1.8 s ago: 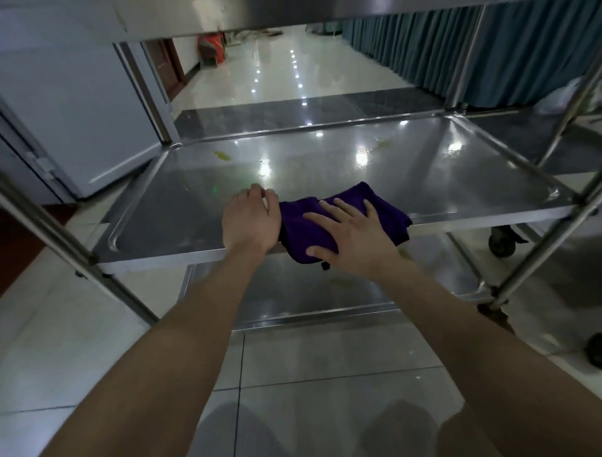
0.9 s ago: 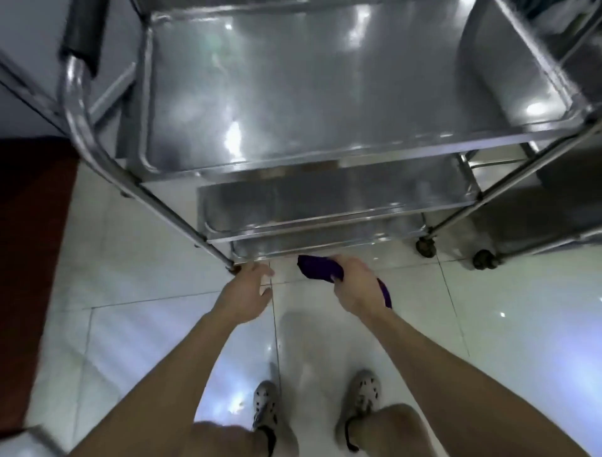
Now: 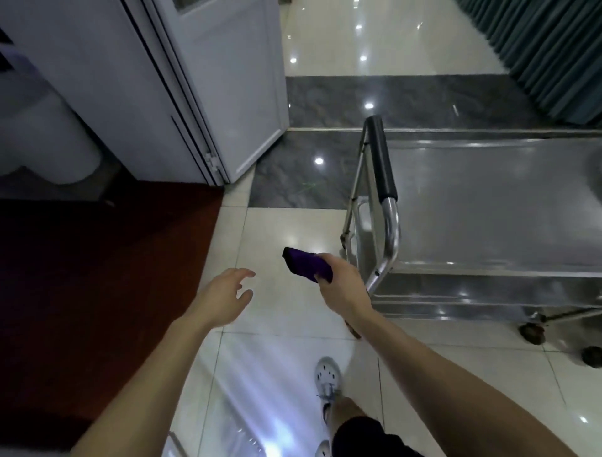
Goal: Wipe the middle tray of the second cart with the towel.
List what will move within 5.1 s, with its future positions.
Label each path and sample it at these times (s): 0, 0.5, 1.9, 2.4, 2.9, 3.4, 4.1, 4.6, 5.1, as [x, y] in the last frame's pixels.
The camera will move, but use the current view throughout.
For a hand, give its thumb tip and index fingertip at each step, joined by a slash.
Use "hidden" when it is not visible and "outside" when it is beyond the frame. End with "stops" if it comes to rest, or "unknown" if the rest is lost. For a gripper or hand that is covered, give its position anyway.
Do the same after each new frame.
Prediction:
purple towel: [308, 265] [277, 136] [419, 48] [439, 62] [490, 78] [513, 103] [498, 160] [499, 208] [496, 215]
left hand: [250, 289]/[253, 273] [224, 144]/[228, 136] [396, 26]/[408, 27] [448, 35]/[442, 43] [500, 73]/[500, 77] [538, 81]/[533, 91] [525, 165]/[526, 170] [536, 192]/[537, 193] [571, 206]/[564, 214]
right hand: [323, 277]/[315, 255] [287, 149]/[282, 131] [413, 55]/[426, 48] [427, 67]/[443, 64] [479, 73]/[494, 86] [484, 113]/[487, 134] [476, 163]/[481, 164] [494, 202]/[488, 215] [509, 208]/[508, 228]

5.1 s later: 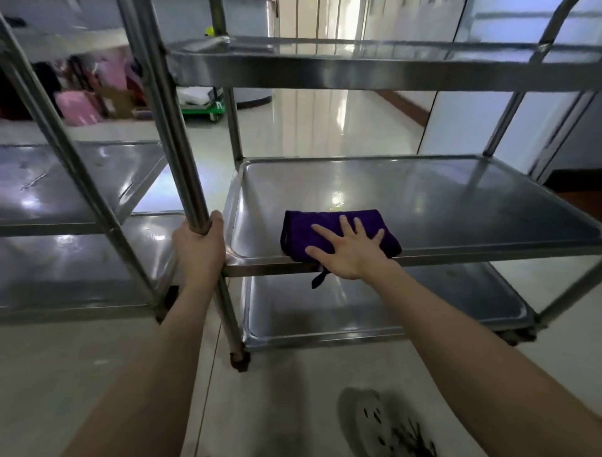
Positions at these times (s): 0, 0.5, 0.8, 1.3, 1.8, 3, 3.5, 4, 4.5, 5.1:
purple towel: [337, 235] [303, 194] [271, 203] [329, 231] [356, 205] [373, 233] [373, 233] [401, 191] [378, 219] [433, 188]
left hand: [216, 212]/[216, 227] [216, 216]/[216, 238] [214, 216]/[213, 238] [217, 223]/[218, 235] [216, 224]/[215, 237] [237, 226]/[210, 229] [323, 218]/[314, 218] [336, 235]/[313, 225] [316, 221]/[306, 218] [362, 204]/[344, 212]
right hand: [309, 246]/[316, 224] [270, 197]/[287, 182] [238, 215]/[249, 195] [305, 247]/[308, 224] [321, 211]/[336, 190] [343, 245]/[348, 224] [347, 247]/[348, 226] [368, 195]/[383, 181] [370, 238]/[353, 219] [419, 197]/[411, 184]

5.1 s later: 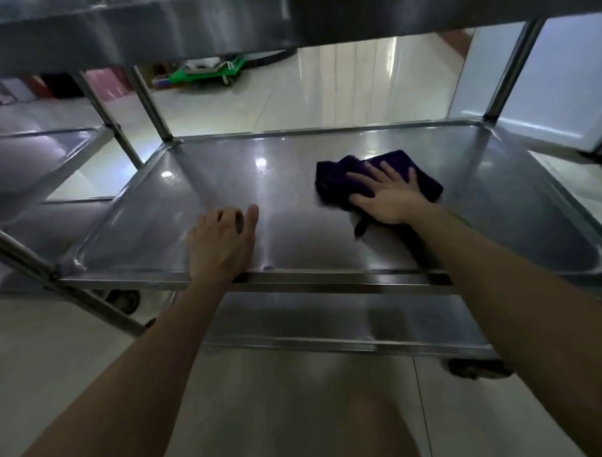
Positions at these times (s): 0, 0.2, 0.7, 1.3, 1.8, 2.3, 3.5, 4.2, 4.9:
purple towel: [376, 181] [379, 164] [338, 182] [333, 233] [478, 222] [485, 167] [500, 178] [517, 232] [420, 243]
left hand: [243, 212]/[238, 217] [255, 217]/[246, 217] [247, 216]/[240, 222] [250, 210]/[243, 221] [356, 215]/[341, 207] [358, 227]/[346, 228] [344, 224]/[344, 222] [348, 217]/[347, 211] [226, 227]/[226, 213]
right hand: [350, 194]/[352, 174] [342, 174]/[360, 152] [324, 199]/[319, 178] [319, 260]/[307, 233] [437, 231]/[447, 204] [449, 172]/[466, 154] [463, 185]/[473, 166] [490, 249]/[484, 220] [392, 273]/[390, 235]

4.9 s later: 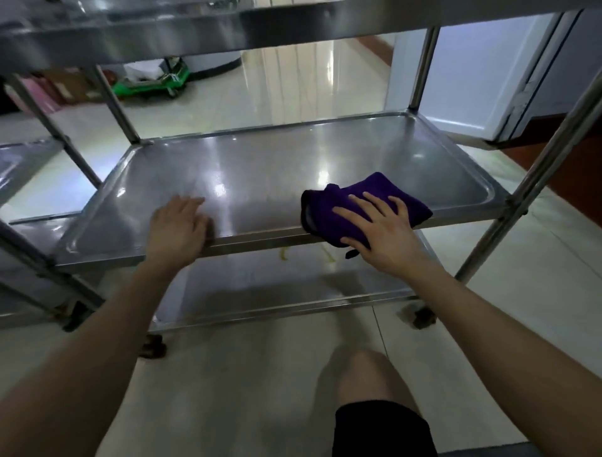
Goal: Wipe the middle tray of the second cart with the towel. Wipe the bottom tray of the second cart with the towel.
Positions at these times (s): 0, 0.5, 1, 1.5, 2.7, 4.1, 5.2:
purple towel: [364, 208] [246, 223] [235, 225] [141, 200] [229, 313] [218, 328] [215, 294]
left hand: [200, 215]/[197, 205] [184, 222]/[184, 207] [93, 281]/[76, 275] [86, 279]/[63, 273] [191, 305]/[192, 281] [176, 324]/[186, 317] [133, 304]/[131, 306]
right hand: [346, 236]/[341, 205] [225, 251]/[225, 221] [211, 256]/[216, 225] [94, 216]/[118, 189] [241, 282]/[232, 279] [246, 337]/[250, 311] [186, 309]/[202, 283]

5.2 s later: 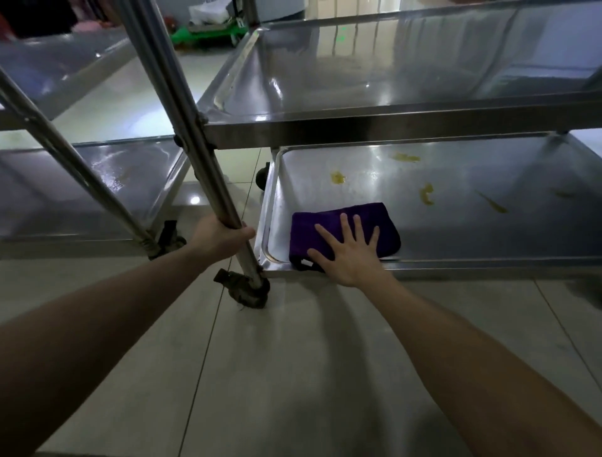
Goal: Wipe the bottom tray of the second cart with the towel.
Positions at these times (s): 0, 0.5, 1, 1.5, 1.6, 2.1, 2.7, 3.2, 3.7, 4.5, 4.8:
purple towel: [342, 235] [324, 227] [303, 209] [361, 238] [363, 239] [352, 214] [278, 206] [352, 215] [357, 183] [343, 212] [356, 213]
left hand: [252, 231]/[248, 233] [236, 200]/[237, 221] [227, 201]/[228, 216] [223, 202]/[215, 213] [224, 204]/[223, 217] [229, 202]/[230, 211] [225, 195]/[223, 206] [213, 200]/[203, 208] [211, 201]/[203, 213] [207, 192]/[202, 212] [259, 285]/[240, 277]
right hand: [310, 247]/[321, 221] [293, 239]/[304, 214] [274, 219]/[286, 197] [342, 264]/[346, 236] [347, 263]/[349, 237] [324, 226]/[331, 204] [245, 221]/[255, 199] [318, 223]/[335, 205] [322, 188]/[341, 172] [316, 224]/[321, 204] [327, 228]/[329, 205]

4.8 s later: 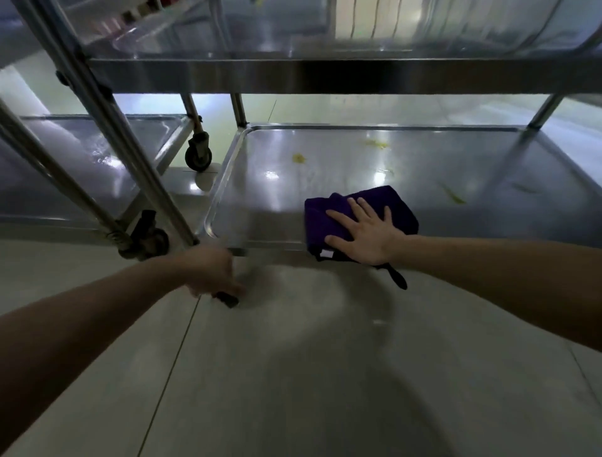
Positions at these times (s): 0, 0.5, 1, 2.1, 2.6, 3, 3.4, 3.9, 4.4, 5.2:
purple towel: [359, 221] [349, 221] [448, 234] [448, 196] [563, 221] [497, 209] [403, 194] [464, 222] [538, 225] [497, 212]
left hand: [239, 297]/[218, 286] [285, 254]/[292, 224] [329, 247]/[312, 224] [431, 264]/[409, 213] [422, 259]/[396, 206] [379, 253]/[354, 207] [385, 253]/[348, 215] [381, 259]/[349, 215] [488, 270]/[450, 214] [485, 268]/[444, 206]
right hand: [325, 236]/[329, 210] [321, 241]/[318, 210] [427, 261]/[416, 228] [415, 201]/[420, 181] [520, 217]/[530, 201] [454, 206]/[467, 186] [375, 203]/[376, 182] [443, 231]/[436, 210] [508, 231]/[504, 209] [474, 219]/[469, 199]

